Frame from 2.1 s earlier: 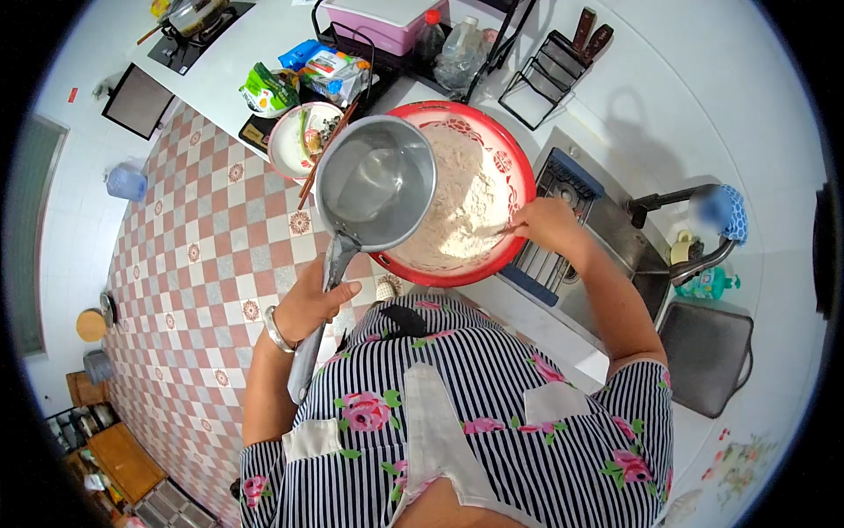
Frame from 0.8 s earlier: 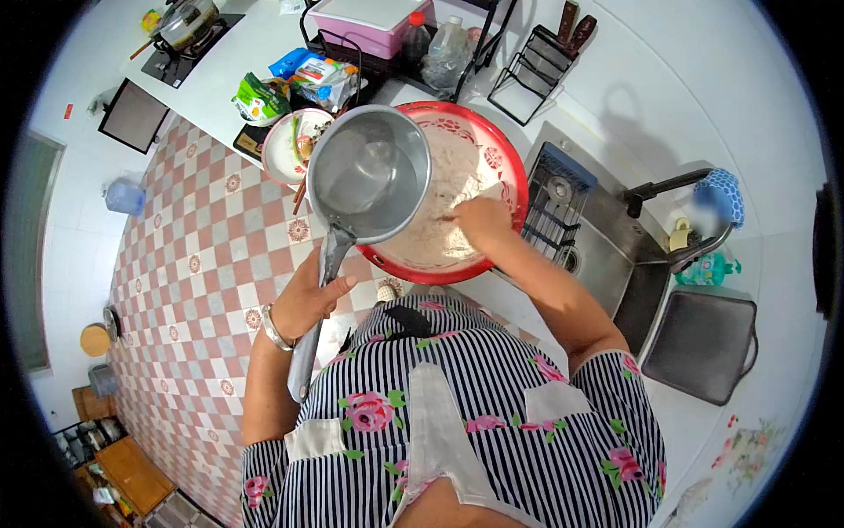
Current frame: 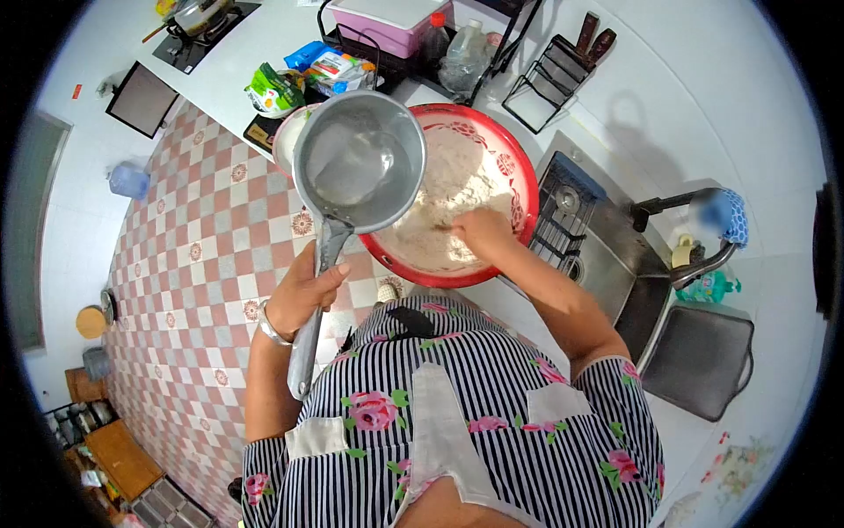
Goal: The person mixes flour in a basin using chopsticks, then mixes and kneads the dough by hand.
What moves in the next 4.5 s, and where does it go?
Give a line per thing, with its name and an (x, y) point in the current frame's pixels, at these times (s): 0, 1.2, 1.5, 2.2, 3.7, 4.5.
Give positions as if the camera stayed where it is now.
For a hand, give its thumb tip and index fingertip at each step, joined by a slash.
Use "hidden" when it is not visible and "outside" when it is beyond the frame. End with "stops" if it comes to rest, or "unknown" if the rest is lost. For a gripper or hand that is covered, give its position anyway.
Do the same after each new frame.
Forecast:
grey long-handled water ladle: (355, 183) (345, 200) (324, 185) (324, 184) (334, 185) (334, 185)
brown wooden chopsticks: (450, 227) (434, 197) (473, 235) (454, 231) (442, 171) (447, 192)
left hand: (349, 267)/(341, 247) (346, 281)/(328, 266) (328, 264)/(321, 257) (324, 258)/(328, 251) (336, 263)/(332, 252) (333, 263)/(330, 251)
right hand: (459, 233)/(463, 231) (442, 202)/(449, 202) (476, 239)/(482, 237) (462, 235)/(467, 233) (448, 181)/(453, 181) (456, 198)/(461, 197)

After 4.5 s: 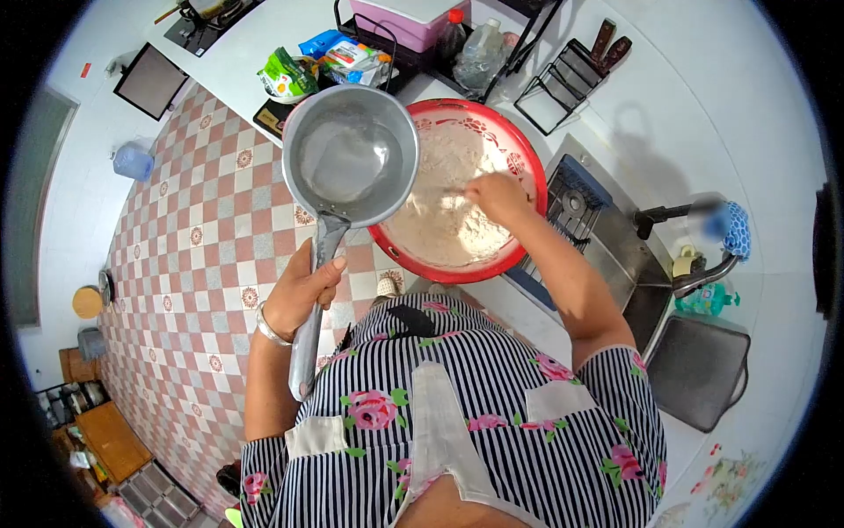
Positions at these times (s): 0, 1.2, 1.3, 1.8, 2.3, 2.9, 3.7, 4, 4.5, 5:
grey long-handled water ladle: (346, 178) (353, 175) (356, 175) (355, 172) (365, 178) (370, 178) (363, 185) stops
brown wooden chopsticks: (459, 191) (492, 162) (481, 167) (523, 220) (517, 169) (507, 192) (505, 226) (491, 164) (470, 245) (511, 180)
left hand: (341, 260)/(338, 246) (348, 260)/(343, 247) (351, 258)/(344, 252) (352, 254)/(344, 250) (358, 261)/(350, 253) (361, 261)/(354, 251) (359, 272)/(345, 252) (361, 278)/(346, 259) (354, 276)/(339, 253) (355, 275)/(344, 256)
right hand: (468, 197)/(473, 197) (501, 172)/(502, 175) (498, 174)/(500, 176) (534, 220)/(541, 216) (529, 175)/(532, 177) (519, 200)/(524, 199) (524, 226)/(527, 229) (509, 171)/(509, 174) (490, 249)/(492, 250) (527, 190)/(526, 193)

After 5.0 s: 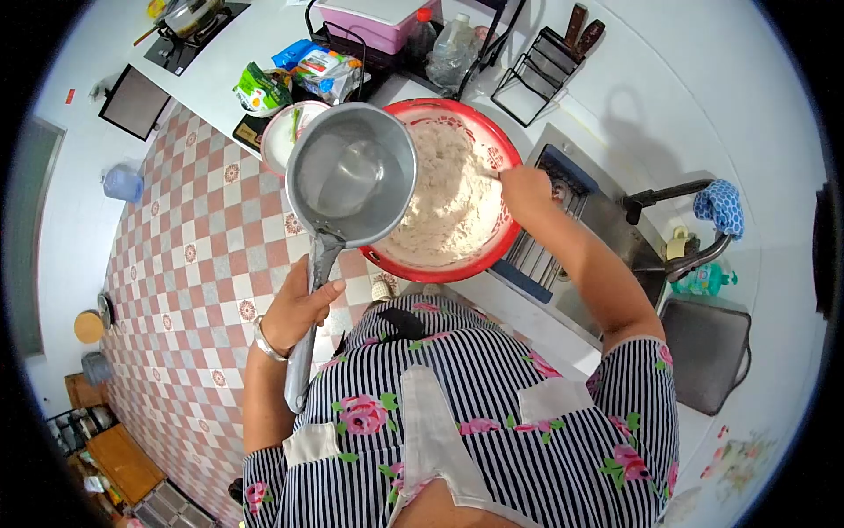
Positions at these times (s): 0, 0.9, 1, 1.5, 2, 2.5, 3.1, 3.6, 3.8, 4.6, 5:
grey long-handled water ladle: (346, 197) (344, 189) (339, 188) (339, 187) (335, 180) (335, 175) (327, 164) (327, 156) (321, 156) (326, 154) (329, 154)
brown wooden chopsticks: (494, 176) (489, 228) (465, 234) (499, 209) (465, 186) (425, 191) (461, 218) (430, 207) (483, 220) (509, 195) (466, 221)
left hand: (343, 282)/(333, 265) (344, 278)/(331, 254) (342, 274)/(330, 253) (338, 272)/(331, 256) (336, 267)/(329, 254) (336, 261)/(329, 251) (329, 249)/(322, 243) (327, 234)/(322, 235) (324, 235)/(320, 233) (327, 237)/(322, 232) (332, 237)/(326, 231)
right hand: (511, 184)/(511, 187) (507, 230)/(508, 232) (488, 236)/(488, 236) (515, 216)/(515, 217) (480, 190)/(483, 194) (445, 199)/(445, 200) (480, 222)/(481, 221) (446, 213)/(446, 214) (502, 224)/(503, 223) (519, 208)/(524, 211) (483, 224)/(483, 225)

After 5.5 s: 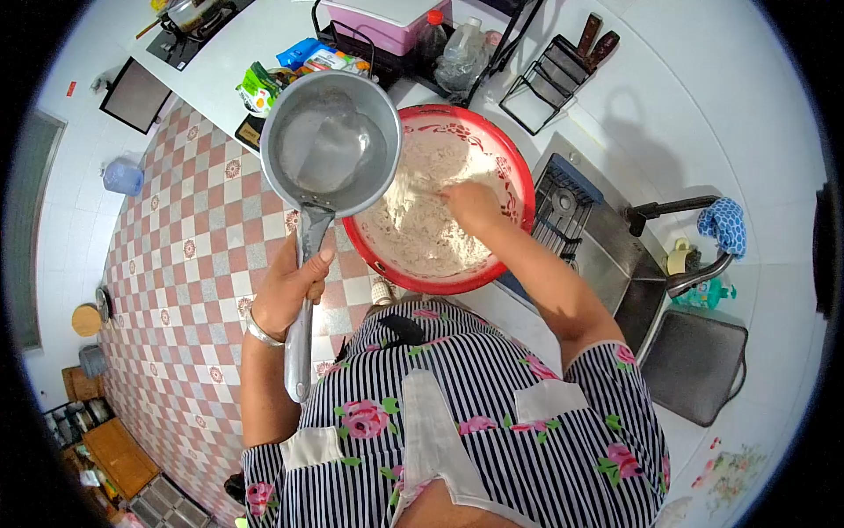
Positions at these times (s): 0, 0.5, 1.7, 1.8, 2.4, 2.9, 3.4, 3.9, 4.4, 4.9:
grey long-handled water ladle: (327, 166) (331, 164) (324, 174) (321, 172) (320, 170) (312, 166) (297, 176) (307, 172) (299, 177) (309, 179)
brown wooden chopsticks: (438, 194) (435, 214) (431, 209) (444, 236) (452, 165) (433, 209) (444, 192) (443, 176) (436, 203) (441, 183)
left hand: (331, 251)/(326, 242) (332, 250)/(326, 239) (336, 257)/(323, 250) (334, 256)/(323, 245) (335, 255)/(320, 242) (313, 245)/(318, 241) (298, 258)/(303, 259) (306, 256)/(308, 263) (305, 264)/(308, 263) (315, 266)/(313, 265)
right hand: (450, 200)/(453, 200) (449, 220)/(454, 222) (449, 215)/(452, 217) (459, 242)/(462, 241) (460, 172)/(463, 175) (442, 217)/(447, 218) (454, 199)/(461, 204) (449, 183)/(451, 185) (447, 209)/(454, 209) (454, 191)/(455, 191)

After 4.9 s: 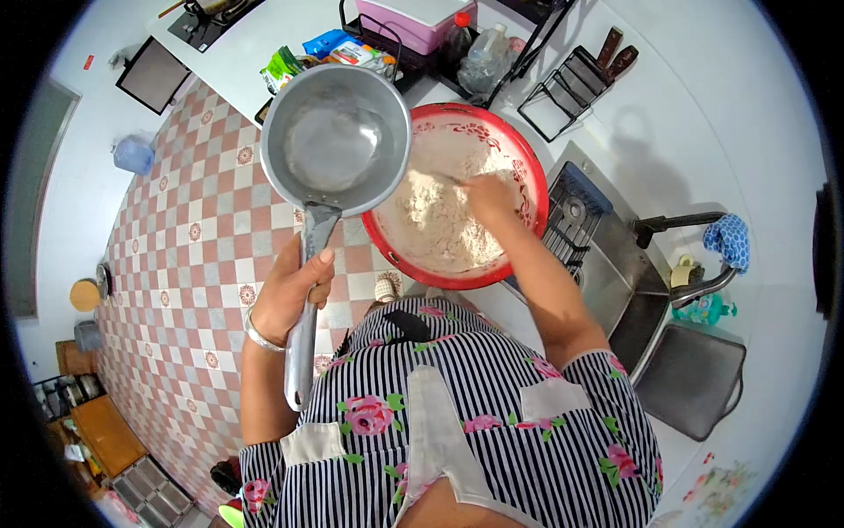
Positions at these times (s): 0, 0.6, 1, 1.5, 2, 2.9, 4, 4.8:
grey long-handled water ladle: (332, 162) (331, 157) (346, 151) (354, 144) (354, 145) (377, 122) (374, 110) (362, 101)
brown wooden chopsticks: (456, 182) (454, 226) (486, 163) (439, 238) (482, 171) (432, 221) (483, 158) (445, 183)
left hand: (332, 250)/(328, 250) (338, 242)/(331, 239) (347, 230)/(339, 231) (358, 220)/(349, 222) (359, 219)/(347, 221) (382, 195)/(364, 173) (380, 180)/(366, 167) (373, 168)/(359, 172)
right hand: (469, 191)/(470, 192) (473, 232)/(474, 235) (498, 173)/(500, 174) (458, 248)/(461, 250) (496, 178)/(496, 180) (450, 228)/(452, 231) (492, 170)/(491, 174) (457, 192)/(459, 196)

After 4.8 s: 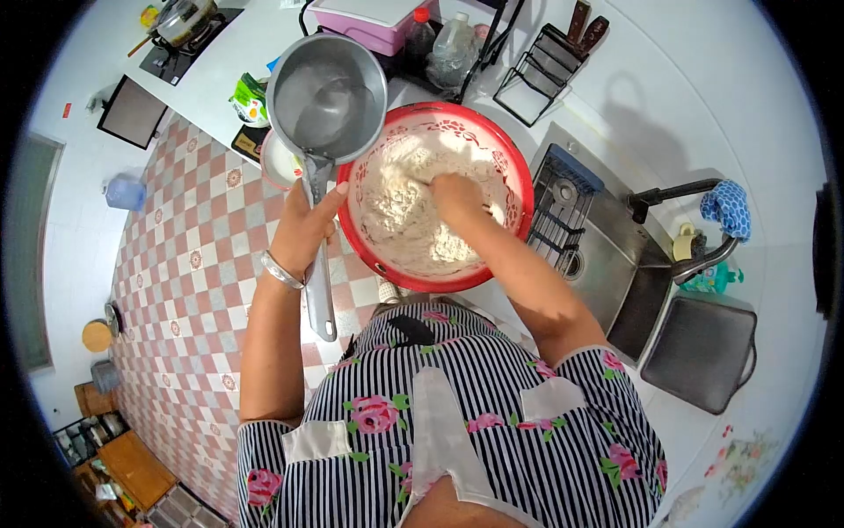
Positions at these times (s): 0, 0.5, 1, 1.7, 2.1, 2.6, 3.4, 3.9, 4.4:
grey long-handled water ladle: (324, 120) (329, 130) (320, 138) (324, 148) (330, 151) (371, 153) (394, 150) (384, 169) (370, 183)
brown wooden chopsticks: (426, 183) (458, 173) (445, 175) (428, 229) (526, 189) (506, 222) (458, 223) (482, 204) (503, 197)
left hand: (344, 184)/(333, 189) (335, 195)/(333, 203) (328, 208)/(324, 218) (333, 218)/(330, 224) (339, 229)/(334, 230) (373, 231)/(360, 234) (392, 229)/(381, 227) (383, 247)/(373, 242) (375, 263)/(368, 255)
right hand: (438, 192)/(441, 194) (462, 180)/(468, 183) (454, 181)/(462, 185) (447, 232)/(452, 235) (538, 197)/(539, 201) (522, 233)/(521, 235) (482, 234)/(483, 236) (499, 209)/(499, 210) (520, 202)/(520, 202)

